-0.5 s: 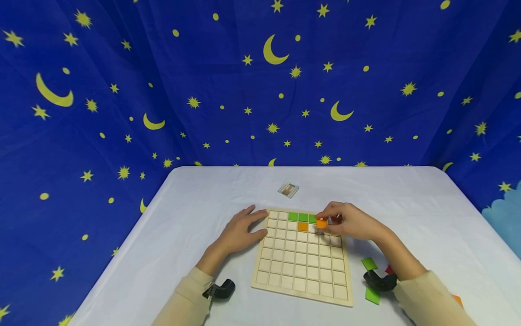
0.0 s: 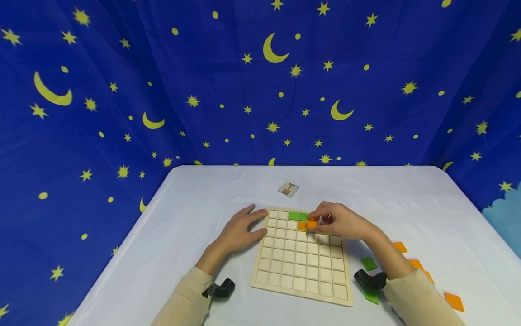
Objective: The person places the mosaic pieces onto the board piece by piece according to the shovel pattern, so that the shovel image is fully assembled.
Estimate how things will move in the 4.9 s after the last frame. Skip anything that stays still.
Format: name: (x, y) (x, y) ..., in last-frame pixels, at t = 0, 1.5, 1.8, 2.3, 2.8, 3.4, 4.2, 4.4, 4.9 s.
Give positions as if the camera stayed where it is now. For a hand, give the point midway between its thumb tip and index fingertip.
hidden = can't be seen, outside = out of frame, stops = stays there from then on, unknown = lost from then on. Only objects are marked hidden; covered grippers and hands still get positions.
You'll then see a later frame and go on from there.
orange square tile: (312, 225) (301, 236) stops
right hand: (309, 225) (298, 237) (299, 237) (307, 230) (330, 225) (357, 229) (387, 241) (392, 241) (392, 243)

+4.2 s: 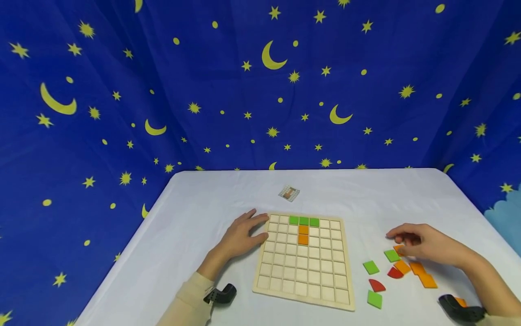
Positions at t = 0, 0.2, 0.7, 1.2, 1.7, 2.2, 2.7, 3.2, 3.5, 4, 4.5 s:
orange square tile: (399, 250) (399, 249) (398, 246) (394, 244) (390, 243) (380, 240) (362, 234) (351, 232) (341, 230) (325, 232) (316, 233)
right hand: (389, 244) (394, 244) (393, 246) (389, 247) (384, 245) (374, 242) (358, 236) (347, 232) (338, 232) (322, 232) (313, 234)

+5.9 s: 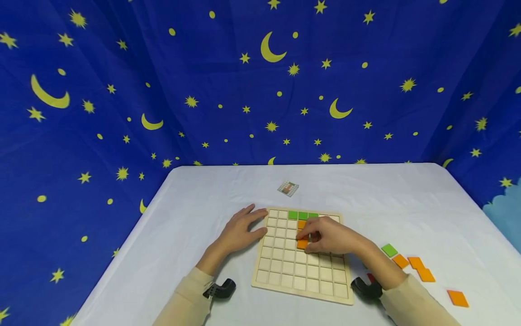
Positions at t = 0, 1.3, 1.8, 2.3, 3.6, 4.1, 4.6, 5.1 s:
right hand: (298, 245) (300, 246) (302, 245) (311, 236) (372, 244) (387, 254) (388, 251) (391, 255)

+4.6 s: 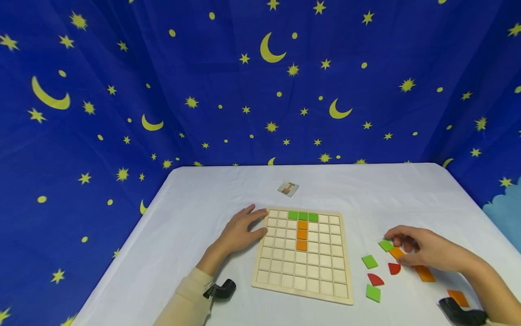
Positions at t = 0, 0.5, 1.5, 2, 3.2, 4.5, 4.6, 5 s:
orange square tile: (396, 254) (395, 255) (377, 243) (363, 240) (330, 240) (303, 255) stops
right hand: (388, 251) (391, 255) (371, 244) (357, 241) (325, 241) (297, 257) stops

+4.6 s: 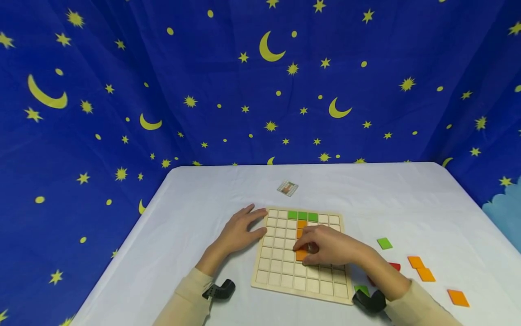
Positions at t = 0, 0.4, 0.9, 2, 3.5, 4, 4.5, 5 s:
green square tile: (361, 289) (361, 289) (361, 289) (361, 289) (363, 273) (362, 267) (358, 264) (358, 263)
right hand: (296, 259) (296, 259) (296, 259) (334, 261) (354, 263) (358, 271) (355, 267) (356, 265)

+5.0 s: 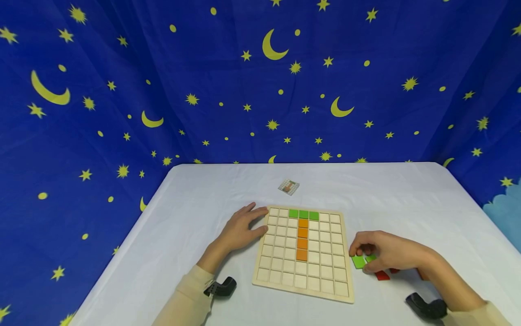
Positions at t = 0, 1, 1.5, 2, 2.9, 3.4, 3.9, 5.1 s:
orange square tile: hidden hidden (418, 259) (416, 258) (413, 260) (398, 254) (384, 252) (347, 251)
right hand: (357, 264) (398, 253) (412, 257) (411, 259) (408, 260) (391, 256) (377, 254) (342, 253)

